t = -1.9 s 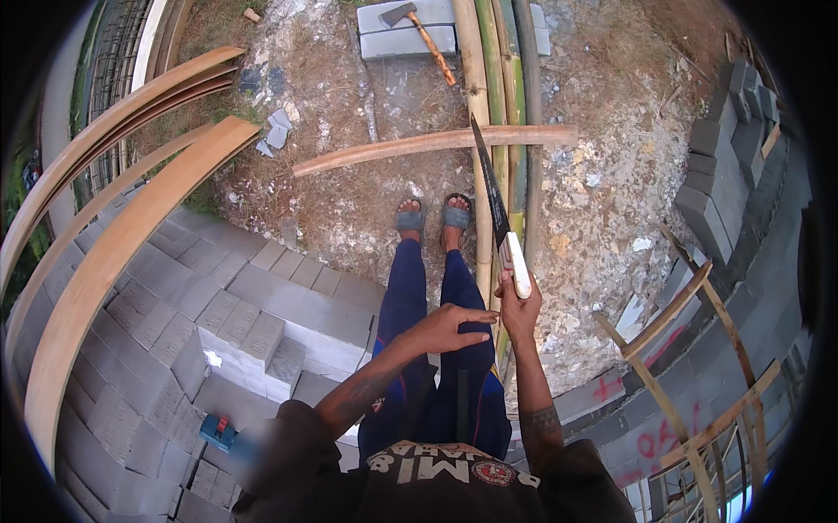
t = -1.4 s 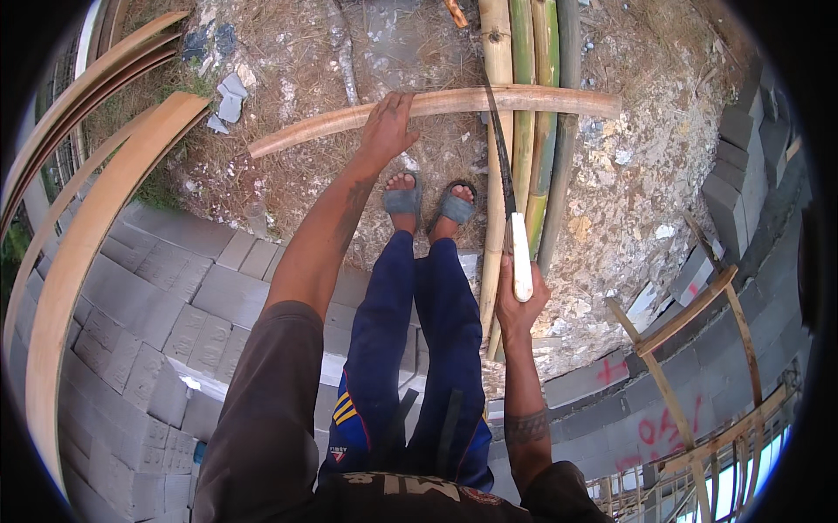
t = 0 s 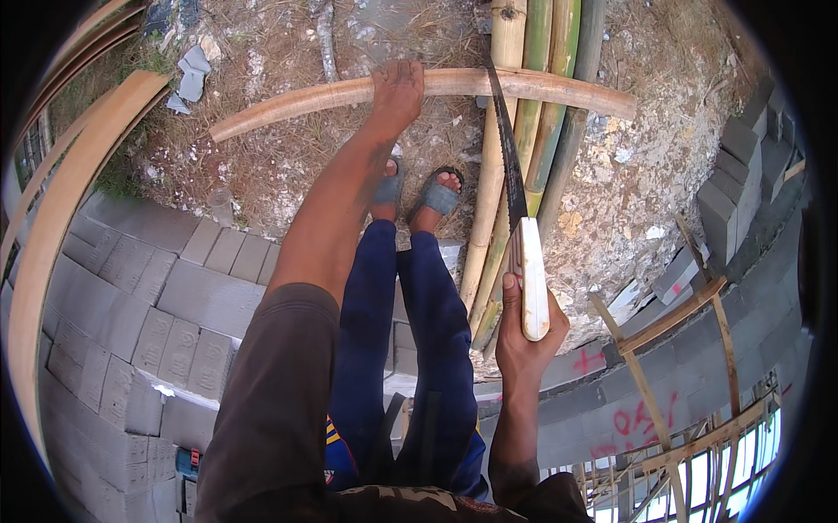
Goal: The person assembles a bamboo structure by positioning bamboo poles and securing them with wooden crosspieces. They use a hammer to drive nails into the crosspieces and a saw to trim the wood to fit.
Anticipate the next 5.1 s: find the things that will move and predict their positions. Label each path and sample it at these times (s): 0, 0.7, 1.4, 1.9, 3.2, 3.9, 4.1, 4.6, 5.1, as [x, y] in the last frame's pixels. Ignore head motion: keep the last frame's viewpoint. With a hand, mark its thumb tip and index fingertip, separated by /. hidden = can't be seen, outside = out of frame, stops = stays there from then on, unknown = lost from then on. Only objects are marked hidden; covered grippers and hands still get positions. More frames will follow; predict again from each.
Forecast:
hand saw with black blade and white handle: [520, 216] [526, 225] [525, 220] [518, 224] [530, 226] [498, 229] [494, 210] [499, 241] [535, 204]
left hand: [405, 96]/[412, 64] [406, 84]/[411, 67] [446, 74]/[428, 59] [478, 79]/[453, 65] [436, 99]/[442, 66] [436, 90]/[438, 59] stops
right hand: [506, 276]/[511, 279] [517, 288]/[520, 294] [511, 286]/[516, 286] [505, 288]/[508, 299] [524, 298]/[523, 300] [493, 288]/[492, 294] [488, 268]/[487, 278] [489, 296]/[488, 300] [511, 285]/[506, 295]

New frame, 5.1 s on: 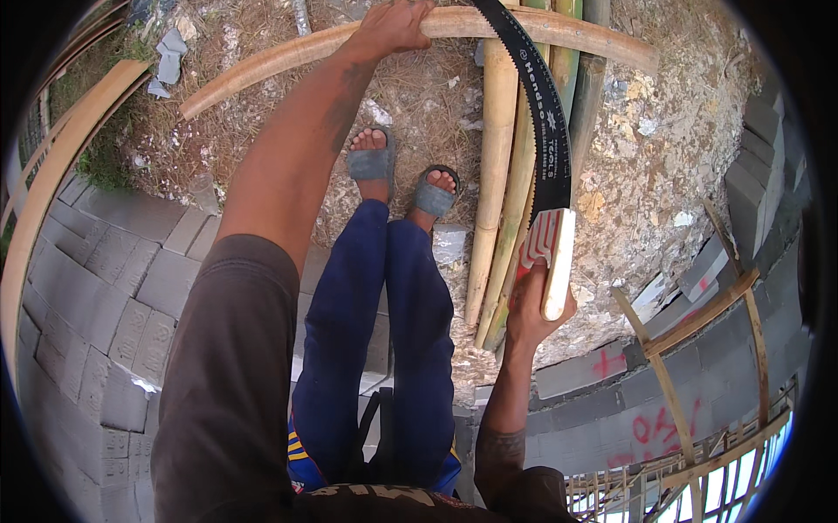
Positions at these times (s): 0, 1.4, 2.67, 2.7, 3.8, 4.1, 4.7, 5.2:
hand saw with black blade and white handle: [551, 163] [512, 179] [505, 143] [500, 155] [495, 219] [493, 180] [499, 134] [511, 115]
left hand: [423, 46]/[425, 15] [453, 30]/[417, 22] [418, 51]/[424, 20] stops
right hand: [524, 272]/[517, 286] [498, 274]/[499, 278] [495, 251]/[492, 262] [493, 258]/[490, 263] [481, 302]/[484, 299] [488, 241]/[488, 249] [489, 229]/[490, 241] [502, 233]/[501, 234]

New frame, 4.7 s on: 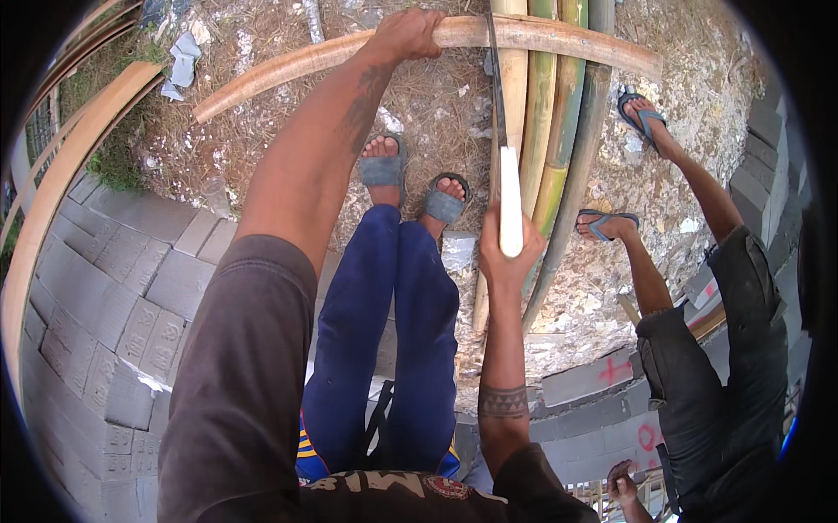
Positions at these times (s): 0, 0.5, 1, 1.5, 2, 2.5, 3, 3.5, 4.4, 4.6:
hand saw with black blade and white handle: [504, 137] [515, 118] [515, 197] [517, 190] [513, 136] [515, 211] [509, 120] [508, 144] [512, 212] [523, 189]
right hand: [497, 231]/[498, 241] [510, 234]/[508, 235] [518, 266]/[514, 275] [514, 258]/[515, 254] [511, 229]/[508, 237] [512, 266]/[510, 261] [497, 232]/[496, 236] [499, 236]/[500, 248] [503, 289]/[504, 288] [513, 276]/[513, 284]

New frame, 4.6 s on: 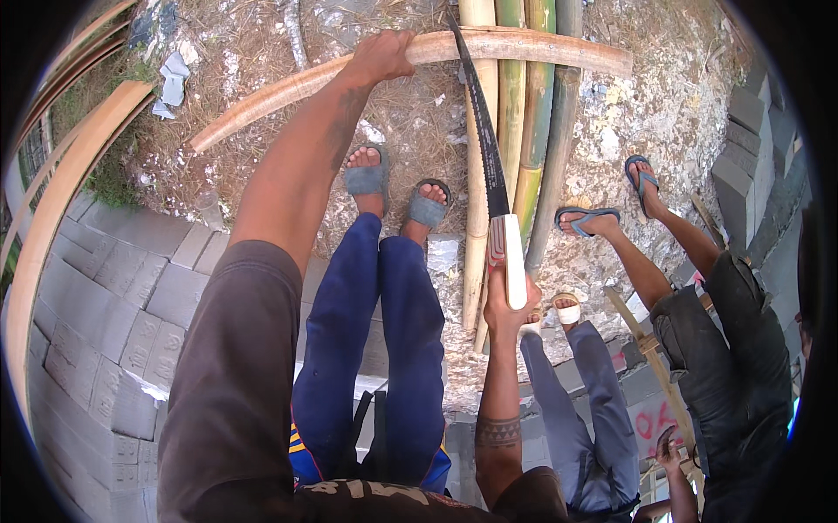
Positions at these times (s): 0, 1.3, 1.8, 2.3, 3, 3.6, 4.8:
hand saw with black blade and white handle: [498, 194] [622, 168] [622, 172] [672, 165] [577, 184] [579, 174] [622, 173]
wooden crosspiece plank: [416, 48] [551, 49] [542, 51] [536, 44] [546, 46] stops
left hand: [408, 70]/[409, 36] [502, 69]/[450, 12] [570, 51]/outside [560, 50]/outside [580, 44]/outside [582, 47]/outside [590, 46]/outside
right hand: [491, 275]/[491, 282] [611, 233]/[610, 234] [617, 241]/[618, 247] [664, 239]/[661, 251] [574, 234]/[575, 239] [571, 242]/[570, 242] [598, 239]/[593, 247]

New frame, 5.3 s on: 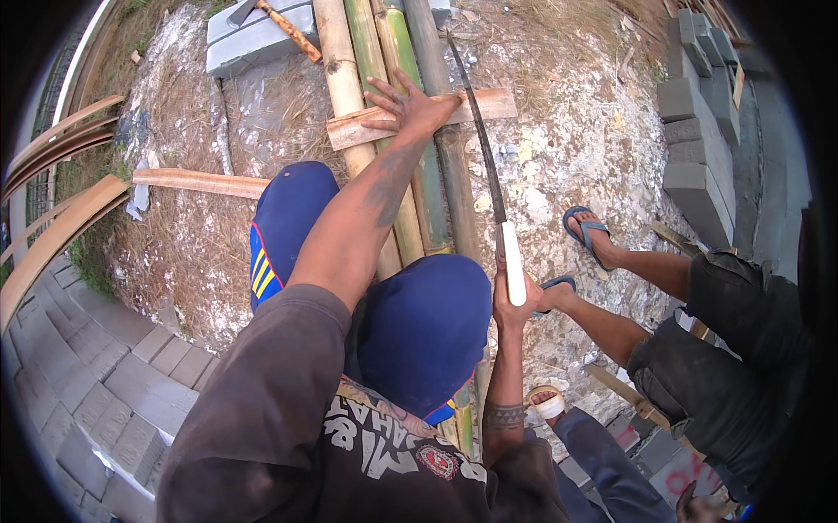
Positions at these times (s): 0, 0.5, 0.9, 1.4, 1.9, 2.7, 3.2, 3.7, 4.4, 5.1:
hand saw with black blade and white handle: [499, 203] [482, 149] [490, 183] [486, 150] [478, 142] [483, 134] [487, 164] [496, 202] [497, 206] [493, 230]
left hand: [461, 101]/[388, 73] [461, 101]/[387, 73] [459, 97]/[386, 71] [459, 102]/[388, 73] [460, 102]/[387, 74] [460, 97]/[389, 67] [449, 100]/[405, 59] [438, 107]/[420, 70] [433, 98]/[415, 64] [429, 103]/[415, 71]
right hand: [501, 269]/[502, 275] [490, 209]/[489, 213] [496, 237]/[495, 248] [492, 208]/[492, 215] [489, 200]/[488, 207] [490, 202]/[489, 212] [499, 230]/[501, 243] [494, 250]/[493, 256] [501, 249]/[501, 259] [490, 280]/[490, 283]

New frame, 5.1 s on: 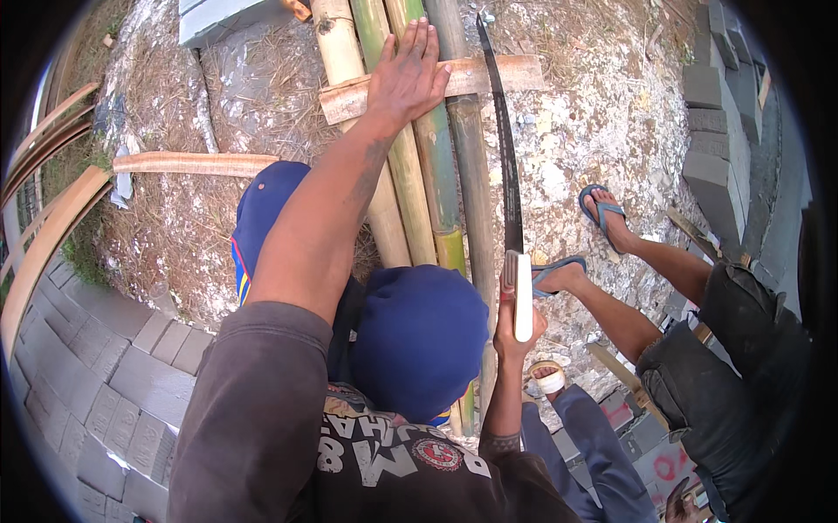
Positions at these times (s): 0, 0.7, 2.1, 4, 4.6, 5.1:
hand saw with black blade and white handle: [513, 216] [516, 223] [522, 152] [542, 234] [503, 241] [525, 246]
right hand: [507, 271]/[507, 274] [515, 278]/[513, 289] [538, 233]/[535, 240] [560, 305]/[559, 305] [520, 308]/[521, 317] [530, 323]/[531, 329]

